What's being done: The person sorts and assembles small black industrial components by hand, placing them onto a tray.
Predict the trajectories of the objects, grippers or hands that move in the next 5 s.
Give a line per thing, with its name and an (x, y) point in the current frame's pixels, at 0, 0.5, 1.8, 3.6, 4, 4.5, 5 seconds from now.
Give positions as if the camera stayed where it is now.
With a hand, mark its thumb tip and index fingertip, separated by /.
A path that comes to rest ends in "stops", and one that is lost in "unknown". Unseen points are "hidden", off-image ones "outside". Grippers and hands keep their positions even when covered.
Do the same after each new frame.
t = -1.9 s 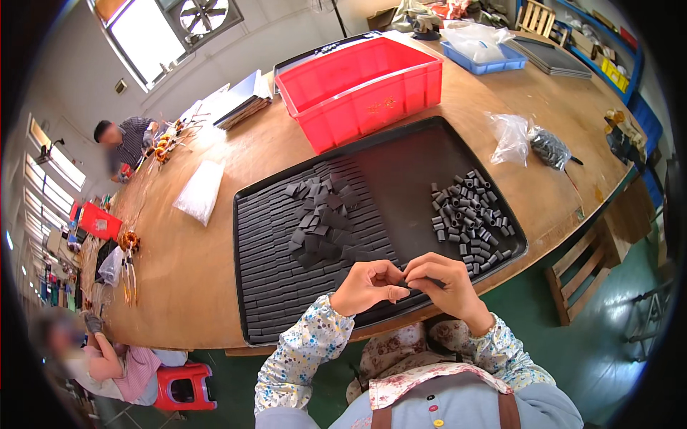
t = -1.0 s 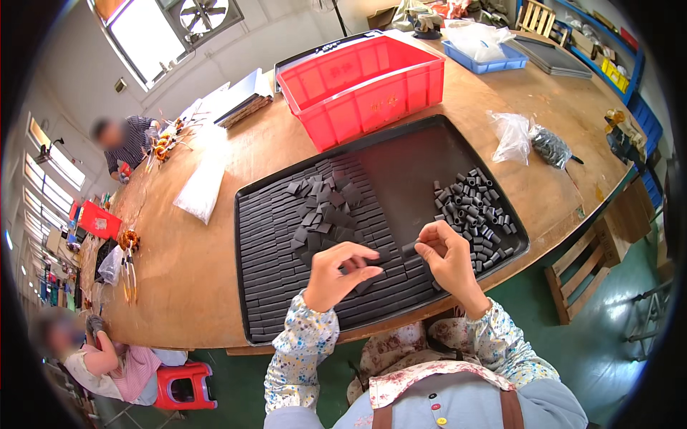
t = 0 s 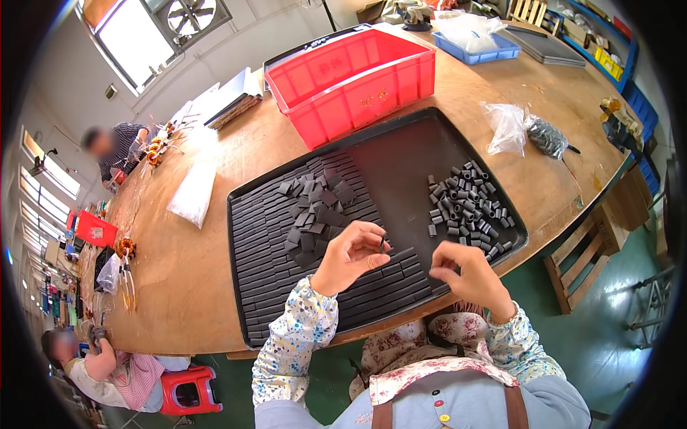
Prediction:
flat black sleeve: (382, 242) (393, 262) hidden hidden hidden hidden hidden
flat black sleeve: hidden hidden (374, 244) (395, 256) (394, 252) (392, 258) (380, 259)
small dark gray tube: (453, 268) (401, 260) hidden hidden hidden hidden hidden
small dark gray tube: hidden hidden (434, 227) (403, 254) (401, 249) (399, 257) (403, 257)
left hand: (385, 256)/(382, 238) (396, 271)/(397, 262) (379, 249)/(376, 237) (393, 264)/(395, 252) (388, 263)/(390, 247) (392, 266)/(392, 252) (384, 266)/(379, 259)
right hand: (434, 276)/(436, 267) (405, 262)/(406, 255) (436, 236)/(434, 226) (405, 251)/(402, 244) (406, 250)/(402, 245) (405, 255)/(401, 254) (406, 258)/(404, 253)

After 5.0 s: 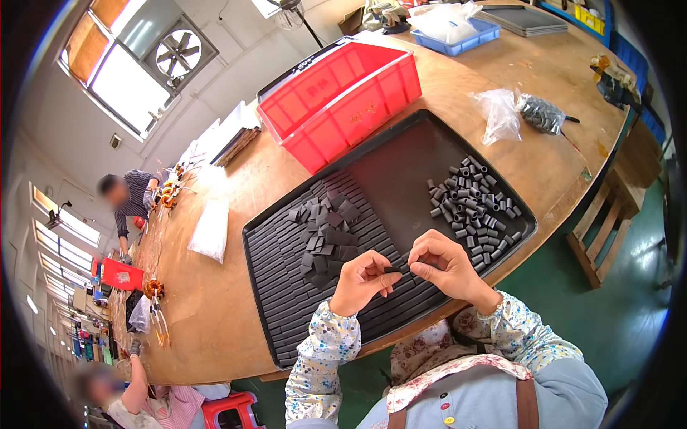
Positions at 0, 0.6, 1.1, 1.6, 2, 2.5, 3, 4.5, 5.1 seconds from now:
flat black sleeve: (390, 270) (399, 274) (400, 275) (401, 277) (402, 277) (402, 277) (400, 275) (405, 280) (411, 276)
left hand: (394, 277)/(389, 271) (402, 284)/(398, 266) (406, 283)/(404, 267) (407, 284)/(405, 267) (404, 284)/(402, 269) (400, 286)/(397, 274) (406, 284)/(403, 263) (403, 284)/(403, 273) (408, 281)/(407, 272)
right hand: (413, 267)/(410, 262) (404, 272)/(406, 273) (403, 276)/(408, 277) (405, 274)/(408, 276) (406, 274)/(409, 277) (408, 278)/(410, 280) (405, 274)/(408, 276) (412, 280)/(414, 278) (412, 259)/(413, 251)

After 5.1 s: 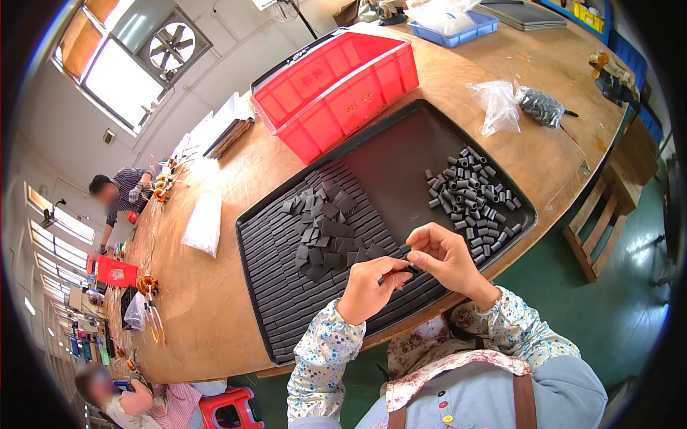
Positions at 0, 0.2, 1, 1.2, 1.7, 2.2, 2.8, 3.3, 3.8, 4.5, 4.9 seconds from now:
flat black sleeve: (409, 269) (410, 267) (404, 266) (407, 235) (397, 242) (401, 239) hidden hidden hidden hidden hidden
flat black sleeve: hidden hidden hidden (355, 281) (351, 280) (353, 227) (371, 241) (376, 232) (389, 226) hidden hidden
small dark gray tube: hidden hidden hidden hidden hidden (460, 270) (381, 223) (377, 227) hidden hidden hidden
left hand: (406, 274)/(405, 265) (406, 273)/(407, 265) (398, 264)/(407, 255) (354, 251)/(352, 246) (362, 284)/(352, 267) (351, 228)/(346, 227) (376, 245)/(375, 243) (379, 242)/(382, 236) (368, 241)/(366, 232) (275, 336)/(264, 331) (270, 327)/(268, 323)
right hand: (410, 251)/(411, 243) (413, 263)/(413, 247) (413, 261)/(411, 256) (416, 225)/(415, 221) (424, 243)/(404, 234) (460, 277)/(455, 275) (380, 217)/(381, 214) (382, 229)/(379, 225) (395, 219)/(394, 217) (481, 161)/(478, 149) (525, 178)/(526, 182)

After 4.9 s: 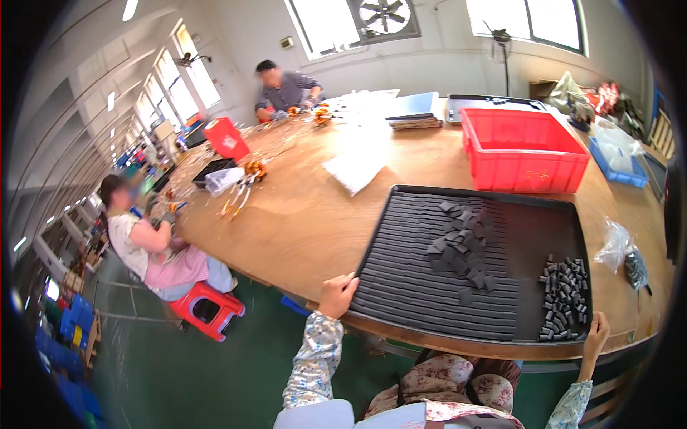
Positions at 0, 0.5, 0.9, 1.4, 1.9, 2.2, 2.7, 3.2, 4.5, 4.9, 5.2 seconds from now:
flat black sleeve: (466, 297) (466, 297) (466, 297) (466, 297) (456, 305) (445, 297) (481, 279) (478, 284) (501, 280) (497, 283) (497, 283)
small dark gray tube: hidden hidden hidden (526, 296) (504, 259) (501, 261) (497, 269) hidden hidden hidden hidden
left hand: (357, 279)/(355, 275) (340, 287)/(340, 278) (429, 303)/(436, 283) (435, 303)/(453, 283) (449, 318)/(462, 302) (443, 315)/(442, 301) (479, 288)/(476, 280) (476, 295)/(477, 285) (469, 304)/(466, 287) (469, 306)/(472, 290) (468, 288)/(462, 286)
right hand: (596, 314)/(593, 318) (591, 310)/(589, 321) (591, 308)/(593, 303) (527, 305)/(524, 295) (503, 266)/(502, 261) (500, 269)/(503, 264) (498, 271)/(502, 267) (487, 295)/(479, 287) (503, 277)/(503, 273) (504, 279)/(506, 273) (519, 278)/(520, 262)

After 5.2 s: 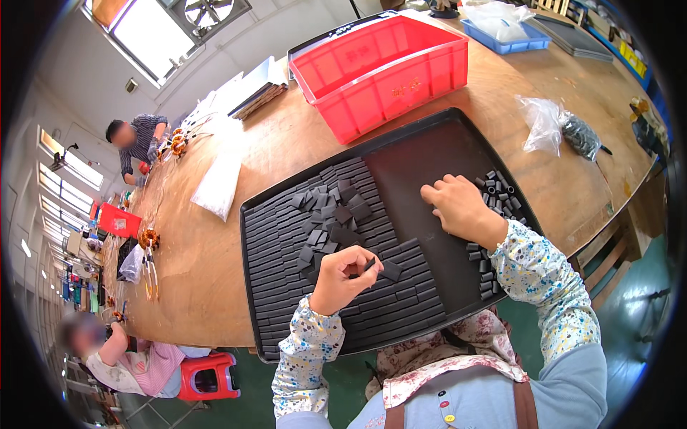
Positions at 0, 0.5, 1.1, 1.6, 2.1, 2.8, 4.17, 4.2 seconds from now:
flat black sleeve: (368, 265) (382, 269) (388, 268) (388, 264) (409, 229) (408, 236) hidden hidden
flat black sleeve: (392, 271) hidden hidden hidden (384, 269) (367, 250) (386, 265) (386, 265)
left hand: (376, 266)/(368, 268) (389, 280)/(385, 267) (393, 278)/(392, 262) (389, 281)/(387, 269) (394, 279)/(395, 257) (369, 257)/(361, 251) (387, 278)/(385, 267) (387, 277)/(385, 266)
right hand: (437, 214)/(430, 197) (408, 224)/(407, 217) (397, 271)/(394, 266) (393, 266)/(393, 258) (412, 224)/(412, 222) (438, 226)/(434, 218) (394, 255)/(389, 246) (394, 256)/(389, 250)

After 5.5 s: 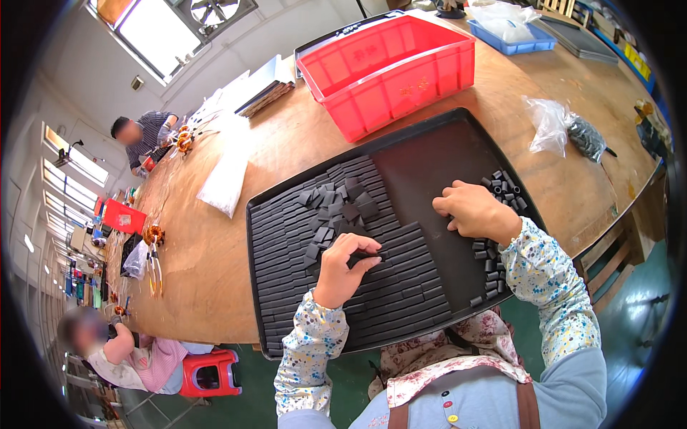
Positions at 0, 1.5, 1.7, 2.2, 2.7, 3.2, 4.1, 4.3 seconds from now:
flat black sleeve: (365, 255) (406, 217) (405, 221) (407, 220) hidden hidden hidden hidden
flat black sleeve: hidden (354, 255) (361, 260) (364, 267) (386, 265) (391, 262) (406, 213) (406, 213)
small dark gray tube: hidden hidden hidden (433, 204) (402, 233) (393, 257) hidden hidden
left hand: (377, 260)/(373, 248) (371, 259)/(362, 243) (381, 267)/(371, 255) (368, 254)/(352, 259) (390, 274)/(385, 262) (393, 270)/(393, 257) (353, 242)/(343, 239) (355, 242)/(349, 241)
right hand: (453, 228)/(446, 214) (413, 214)/(412, 208) (411, 213)/(413, 212) (433, 210)/(428, 203) (400, 240)/(405, 231) (401, 262)/(398, 256) (431, 249)/(431, 236) (436, 252)/(438, 241)

